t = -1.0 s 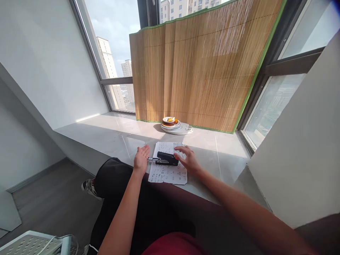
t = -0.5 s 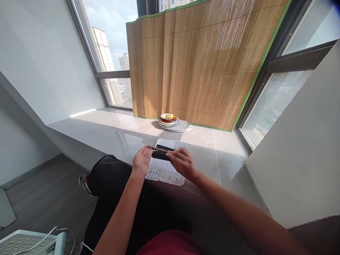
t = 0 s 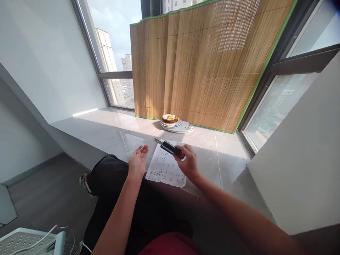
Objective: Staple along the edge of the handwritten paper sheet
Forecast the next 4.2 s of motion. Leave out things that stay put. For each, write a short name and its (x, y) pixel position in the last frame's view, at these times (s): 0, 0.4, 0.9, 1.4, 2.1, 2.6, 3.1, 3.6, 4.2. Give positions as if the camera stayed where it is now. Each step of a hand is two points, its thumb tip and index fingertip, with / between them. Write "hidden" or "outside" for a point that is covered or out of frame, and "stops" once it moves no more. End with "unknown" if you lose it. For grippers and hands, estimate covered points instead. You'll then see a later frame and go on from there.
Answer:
black stapler with orange button: (172, 149) (169, 156) (169, 156) (169, 156) (169, 156) (169, 157) (171, 156) (172, 156) (170, 160)
left hand: (140, 151)/(142, 145) (150, 144)/(153, 147) (175, 164)/(175, 168) (147, 137)/(147, 138) (142, 144)/(145, 143) (151, 148)/(156, 144) (160, 157)/(163, 154) (159, 159)/(161, 158) (161, 159)/(160, 156)
right hand: (175, 154)/(173, 149) (172, 158)/(171, 153) (168, 169)/(164, 167) (196, 147)/(194, 149) (177, 150)/(175, 147) (173, 158)/(169, 152) (175, 158)/(169, 152) (175, 157)/(170, 152) (173, 159)/(169, 155)

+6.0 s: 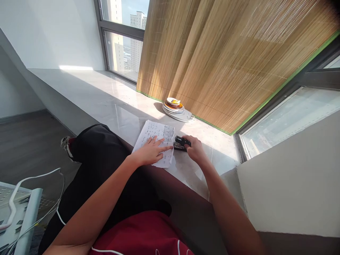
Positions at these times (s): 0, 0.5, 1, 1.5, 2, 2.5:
black stapler with orange button: (182, 144) (177, 143) (175, 142) stops
left hand: (162, 154)/(172, 147) (165, 156)/(176, 149) (167, 159)/(174, 150) stops
right hand: (186, 145)/(180, 139) (177, 143)/(172, 136) (177, 143)/(169, 136) stops

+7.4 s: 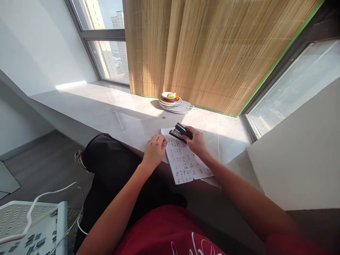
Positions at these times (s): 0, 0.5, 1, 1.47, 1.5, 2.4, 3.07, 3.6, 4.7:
black stapler with orange button: (181, 133) (178, 134) (178, 136) (178, 137) (178, 136) (176, 135) (171, 140) (178, 136) (179, 137)
left hand: (167, 142)/(167, 142) (166, 144)/(165, 136) (164, 144)/(164, 136) (165, 145)/(163, 136) (164, 145)/(163, 135) (164, 145)/(161, 133) (158, 135)/(161, 133) (161, 133)/(163, 134) (158, 125)/(160, 126)
right hand: (184, 135)/(181, 129) (181, 136)/(176, 130) (194, 129)/(191, 138) (192, 130)/(196, 138) (192, 130)/(196, 138) (178, 133)/(179, 127) (175, 142)/(168, 143) (175, 137)/(177, 129) (201, 132)/(199, 130)

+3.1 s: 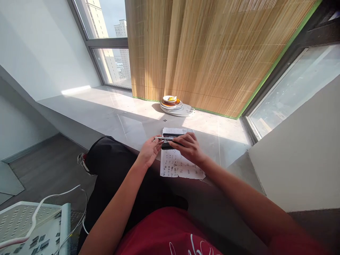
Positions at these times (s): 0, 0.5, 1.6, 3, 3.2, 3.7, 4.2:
black stapler with orange button: (172, 142) (179, 138) (180, 139) (180, 140) (180, 141) (179, 140) (185, 138)
short strip of staples: hidden (157, 139) hidden (200, 129) stops
left hand: (159, 137)/(162, 136) (162, 135)/(164, 137) (159, 128)/(161, 128) (168, 130)/(169, 129) (167, 137)/(170, 135) (167, 139)/(170, 138) (170, 138)/(171, 140)
right hand: (176, 144)/(169, 145) (176, 139)/(178, 132) (202, 134)/(199, 132) (181, 138)/(178, 128) (179, 141)/(176, 131) (179, 141)/(176, 132) (187, 136)/(184, 131)

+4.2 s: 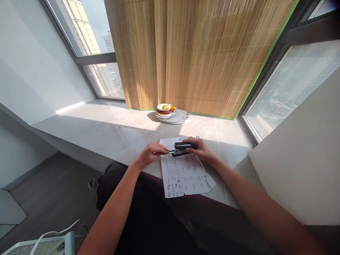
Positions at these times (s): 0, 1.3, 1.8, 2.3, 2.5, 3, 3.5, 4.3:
black stapler with orange button: (184, 149) (203, 154) (198, 156) (190, 156) (189, 156) (188, 155) (187, 157) (169, 149)
handwritten paper sheet: (184, 169) (171, 164) (173, 165) (173, 165) (173, 164) (173, 164) (172, 164) (194, 163)
left hand: (167, 154)/(169, 155) (174, 166)/(180, 160) (179, 169)/(191, 164) (183, 174)/(190, 164) (183, 174)/(190, 165) (183, 173)/(191, 162) (182, 174)/(190, 164) (163, 152)/(162, 158)
right hand: (185, 149)/(182, 143) (203, 157)/(197, 152) (196, 158)/(190, 153) (187, 157)/(177, 152) (186, 157)/(176, 151) (185, 157)/(176, 152) (185, 158)/(180, 155) (169, 153)/(172, 151)

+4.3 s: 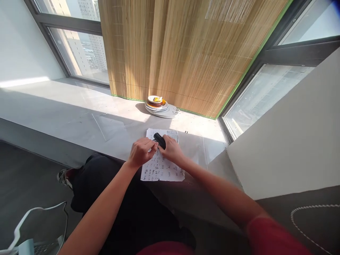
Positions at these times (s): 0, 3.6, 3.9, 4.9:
black stapler with orange button: (160, 141) (184, 144) (184, 144) (178, 142)
right hand: (160, 145)/(163, 144) (175, 130)/(171, 127) (178, 128)/(178, 126) (173, 143)/(173, 138)

